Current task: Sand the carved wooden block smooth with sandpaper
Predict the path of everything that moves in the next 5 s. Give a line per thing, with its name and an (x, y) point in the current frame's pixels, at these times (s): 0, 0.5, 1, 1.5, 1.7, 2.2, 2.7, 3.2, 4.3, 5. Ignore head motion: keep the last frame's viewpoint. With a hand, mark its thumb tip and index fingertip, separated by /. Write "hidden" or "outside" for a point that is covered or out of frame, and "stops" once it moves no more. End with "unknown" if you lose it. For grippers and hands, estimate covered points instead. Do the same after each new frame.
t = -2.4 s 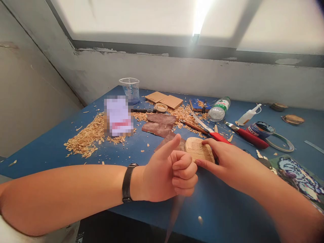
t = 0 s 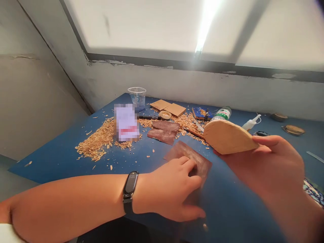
carved wooden block: (229, 138) (231, 137) (208, 156) (200, 154) (201, 153) (206, 162) (203, 165) (200, 157) (198, 150) (198, 147)
brown sandpaper sheet with a long pointed tip: (191, 161) (201, 174) (187, 164) (177, 159) (176, 163) (180, 172) (179, 173) (178, 174) (181, 172) (183, 171)
left hand: (206, 225)/(193, 192) (197, 211)/(185, 194) (195, 181)/(178, 169) (194, 205)/(186, 193) (209, 238)/(194, 202) (202, 223)/(205, 196) unknown
right hand: (249, 131)/(224, 125) (237, 134)/(231, 126) (203, 159)/(206, 147) (193, 165)/(189, 146) (194, 166)/(191, 145) (199, 182)/(202, 157) (194, 187)/(199, 162) (191, 174)/(197, 157) (193, 163)/(192, 163) (194, 161)/(192, 163)

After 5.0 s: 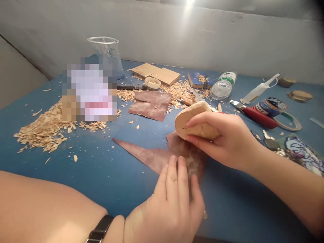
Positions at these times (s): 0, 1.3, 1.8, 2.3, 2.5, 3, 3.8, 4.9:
carved wooden block: (196, 123) (186, 134) (186, 134) (191, 126) (190, 126) (193, 118) (188, 121) (200, 123)
brown sandpaper sheet with a long pointed tip: (175, 155) (163, 158) (162, 158) (167, 156) (167, 157) (175, 150) (169, 152) (175, 151)
left hand: (187, 200)/(191, 177) (183, 198)/(192, 177) (185, 197)/(192, 171) (180, 198)/(191, 178) (180, 194)/(191, 175) (180, 199)/(190, 178) (183, 199)/(190, 178) (182, 197)/(189, 176)

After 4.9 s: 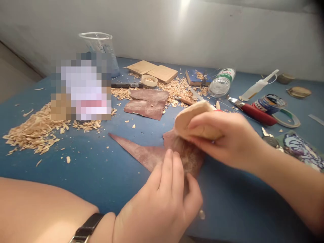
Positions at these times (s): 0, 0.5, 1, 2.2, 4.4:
carved wooden block: (196, 121) (199, 120) (204, 116) (190, 136) (182, 126)
brown sandpaper sheet with a long pointed tip: (172, 150) (172, 149) (173, 148) (170, 176) (170, 176)
left hand: (179, 197)/(186, 175) (177, 193)/(186, 163) (179, 192)/(188, 167) (165, 216)/(188, 157) (160, 221)/(184, 162)
right hand: (190, 141)/(189, 142) (196, 138)/(191, 143) (201, 132)/(198, 135) (186, 145)/(186, 145) (183, 144)/(180, 148)

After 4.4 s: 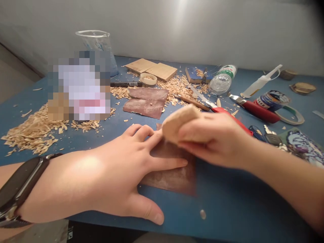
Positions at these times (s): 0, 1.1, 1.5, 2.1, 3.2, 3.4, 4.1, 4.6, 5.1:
carved wooden block: (183, 124) (181, 120) (182, 120) hidden (180, 117) (181, 115) (180, 117) (183, 117) (181, 119)
left hand: (161, 221)/(185, 162) (163, 226)/(189, 160) (163, 226)/(189, 161) (163, 226)/(189, 162) (161, 231)/(189, 160) stops

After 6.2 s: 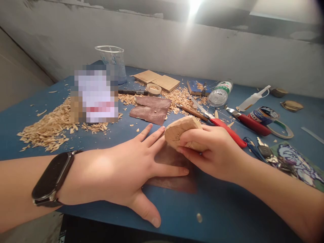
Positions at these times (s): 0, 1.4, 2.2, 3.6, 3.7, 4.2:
carved wooden block: (184, 133) (185, 144) (189, 127) (183, 141) (190, 126) (192, 125)
brown sandpaper sheet with a long pointed tip: (172, 180) (172, 180) (175, 159) (167, 176) (177, 157) (179, 157)
left hand: (159, 233)/(193, 172) (158, 227)/(191, 171) (161, 227)/(191, 172) (147, 233)/(190, 166) (148, 231)/(190, 165) (150, 231)/(192, 166)
right hand: (184, 144)/(189, 151) (190, 153)/(193, 164) (183, 147)/(189, 158) (186, 149)/(191, 157) (186, 147)/(191, 155) (187, 145)/(192, 153)

